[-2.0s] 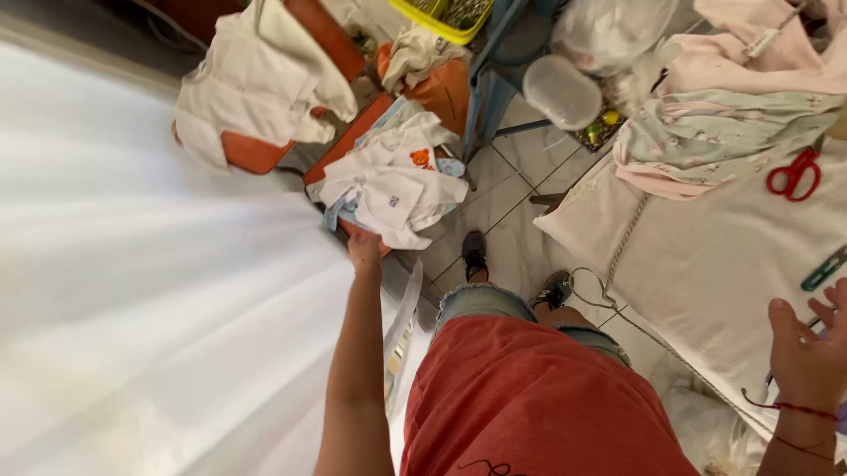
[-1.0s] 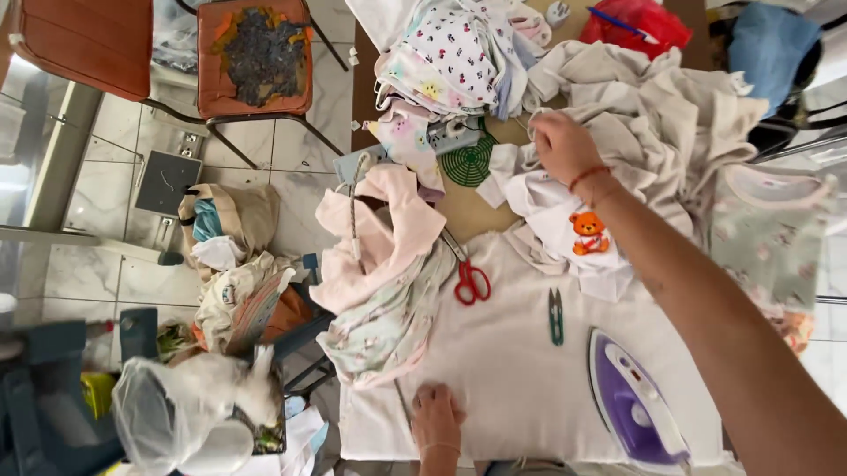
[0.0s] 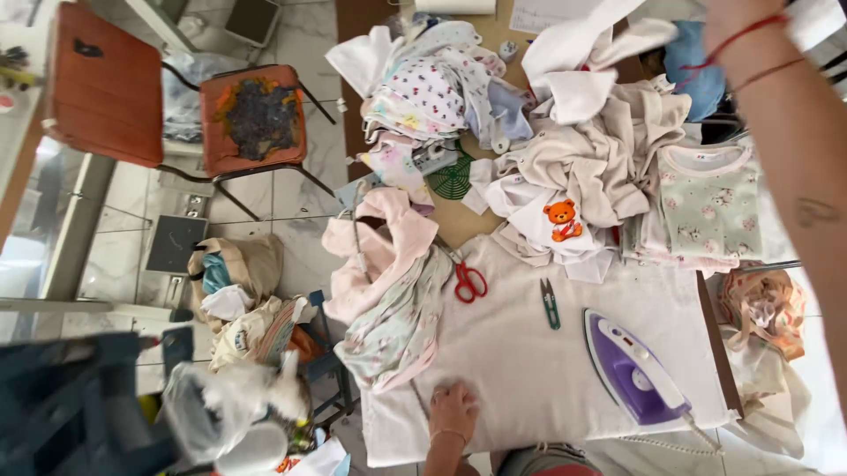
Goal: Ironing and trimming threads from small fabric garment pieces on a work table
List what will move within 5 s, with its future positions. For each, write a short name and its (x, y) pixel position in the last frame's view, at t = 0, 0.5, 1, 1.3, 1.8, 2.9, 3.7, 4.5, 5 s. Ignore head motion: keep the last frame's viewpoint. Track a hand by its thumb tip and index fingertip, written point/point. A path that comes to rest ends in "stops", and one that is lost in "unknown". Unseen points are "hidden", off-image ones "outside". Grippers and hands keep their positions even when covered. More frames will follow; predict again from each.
white baby garment: (582, 50) (626, 213) (530, 360) (539, 404) (541, 396) (640, 239) (641, 156) stops
white knotted baby hat: hidden (469, 166) (469, 166) (469, 166) (469, 166) (469, 166) (469, 166) (488, 403) (459, 413)
purple and white iron: (634, 370) (634, 370) (634, 370) (634, 370) (634, 370) (634, 370) (634, 370) (638, 374) (684, 353)
left hand: (475, 408)/(468, 399) (436, 358)/(497, 343) (492, 403)/(514, 375) (505, 437)/(466, 426) outside/(547, 448) (510, 413)/(519, 398) (498, 415)/(498, 398) (502, 423)/(493, 407) (489, 437)/(479, 427)
right hand: (611, 33)/(617, 30) (755, 347)/(749, 311) outside/(596, 402) (592, 425)/(602, 409) outside/(604, 445) (749, 170)/(780, 153) (467, 209)/(469, 204) (634, 399)/(663, 369) (679, 399)/(706, 383)

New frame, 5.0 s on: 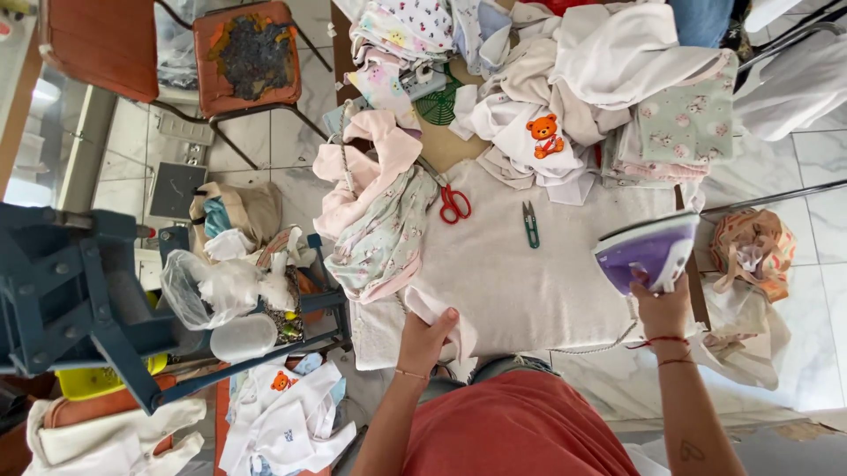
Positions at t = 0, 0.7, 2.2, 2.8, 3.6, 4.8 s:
white knotted baby hat: (439, 320) (487, 314) (474, 320) (450, 299) (426, 290) (434, 280)
green thread snips: (529, 225) (529, 225) (529, 225) (530, 213) (471, 257) (445, 289)
left hand: (455, 310)/(449, 309) (478, 319)/(477, 318) (430, 316)/(428, 335) (395, 312)/(406, 301) (377, 311)/(385, 304) (384, 301)/(391, 295)
right hand: (636, 290)/(662, 273) (477, 319)/(478, 317) (388, 286)/(419, 293) (525, 221)/(534, 207) (468, 262)/(465, 255) (419, 305)/(433, 282)

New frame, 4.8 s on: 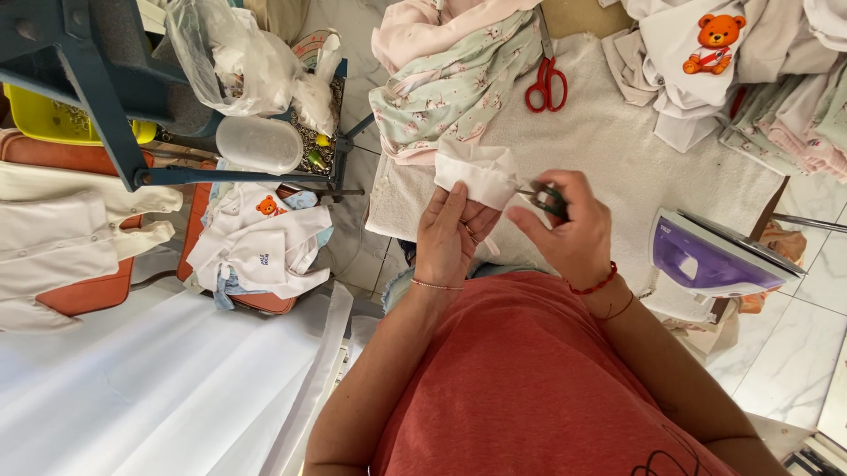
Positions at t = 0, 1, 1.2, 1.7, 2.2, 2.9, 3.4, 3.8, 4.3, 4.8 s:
white knotted baby hat: (476, 173) (479, 179) (475, 189) (485, 193) (487, 184) (484, 184) (485, 186) (486, 184) (490, 183) (495, 188)
green thread snips: (545, 200) (589, 231) (597, 233) stops
red-handled scissors: (547, 75) (547, 75) (547, 75) (563, 97) (545, 241) (542, 240) (540, 236) (543, 241) (542, 231) (538, 232)
left hand: (458, 182)/(467, 178) (471, 201)/(468, 195) (495, 227)/(483, 194) (506, 222)/(503, 211) (507, 214)/(500, 204) (506, 213)/(498, 197) (513, 217)/(499, 195) (503, 202)/(490, 185) (506, 200)/(495, 185) (512, 210)/(495, 184)
right hand: (509, 206)/(538, 185) (583, 230)/(600, 228) (569, 137)/(579, 124) (555, 128)/(553, 117) (528, 271)/(554, 252) (524, 268)/(549, 249) (523, 263)/(550, 246) (530, 268)/(552, 254) (523, 260)/(551, 244) (519, 260)/(543, 248)

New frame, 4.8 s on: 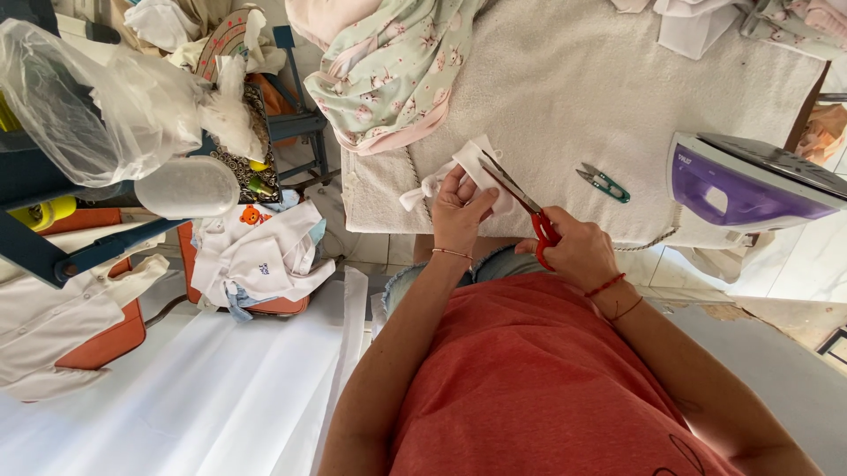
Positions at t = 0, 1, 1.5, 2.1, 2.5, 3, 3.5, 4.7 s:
white knotted baby hat: (474, 167) (465, 147) (468, 147) (470, 141) (472, 136) (471, 141) (476, 141) (473, 127)
red-handled scissors: (532, 212) (529, 203) (528, 197) (535, 200) (534, 196) (534, 193) (539, 197) (544, 199)
left hand: (497, 190)/(473, 160) (501, 180)/(460, 142) (506, 184)/(461, 143) (502, 176)/(469, 139) (502, 175)/(462, 138) (487, 165)/(472, 145) (496, 159)/(476, 145) (482, 151)/(472, 149)
right hand: (516, 247)/(541, 225) (509, 236)/(542, 211) (508, 230)/(539, 204) (514, 237)/(546, 215) (512, 230)/(544, 206) (517, 224)/(546, 206) (516, 231)/(549, 207) (520, 234)/(555, 206)

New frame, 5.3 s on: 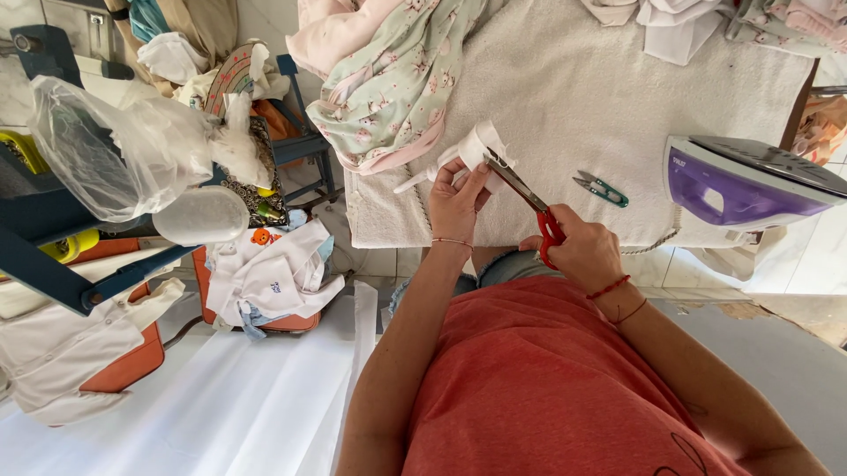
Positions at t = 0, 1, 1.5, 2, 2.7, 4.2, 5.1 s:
white knotted baby hat: (475, 148) (479, 153) (490, 156) (492, 159) (483, 146) (481, 137) (478, 136)
red-handled scissors: (537, 208) (538, 212) (548, 212) (549, 208) (548, 203) (539, 182) (538, 179)
left hand: (484, 166)/(471, 160) (496, 174)/(475, 162) (514, 187)/(487, 154) (500, 177)/(486, 157) (494, 168)/(481, 147) (519, 183)/(473, 133) (509, 174)/(477, 136)
right hand: (524, 241)/(550, 220) (520, 247)/(546, 228) (530, 248)/(561, 224) (535, 244)/(561, 224) (530, 238)/(559, 217) (527, 218)/(553, 192) (519, 215)/(552, 187)

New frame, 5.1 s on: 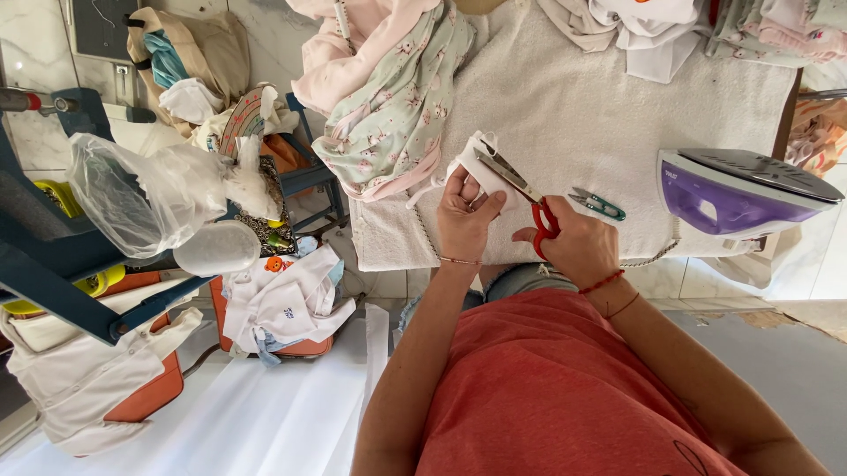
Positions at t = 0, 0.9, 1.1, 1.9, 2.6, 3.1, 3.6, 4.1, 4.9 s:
white knotted baby hat: (471, 161) (448, 245) (430, 271) (390, 297) (381, 313) (445, 299) (511, 180) (489, 196) (496, 226)
red-handled scissors: (531, 198) (538, 115) (524, 47) (521, 30) stops
left hand: (503, 195)/(471, 161) (429, 271)/(420, 237) (407, 300)/(406, 260) (347, 329)/(350, 296) (325, 326)/(349, 310) (409, 295)/(409, 297) (476, 248)/(470, 259) (479, 253)/(466, 253) (565, 296)/(560, 290)
right hand: (513, 234)/(544, 205) (527, 147)/(537, 135) (507, 77)/(512, 63) (444, 288)/(441, 272) (448, 265)/(446, 259) (467, 301)/(473, 297) (567, 222)/(584, 218) (533, 198)/(529, 189) (594, 221)/(602, 212)

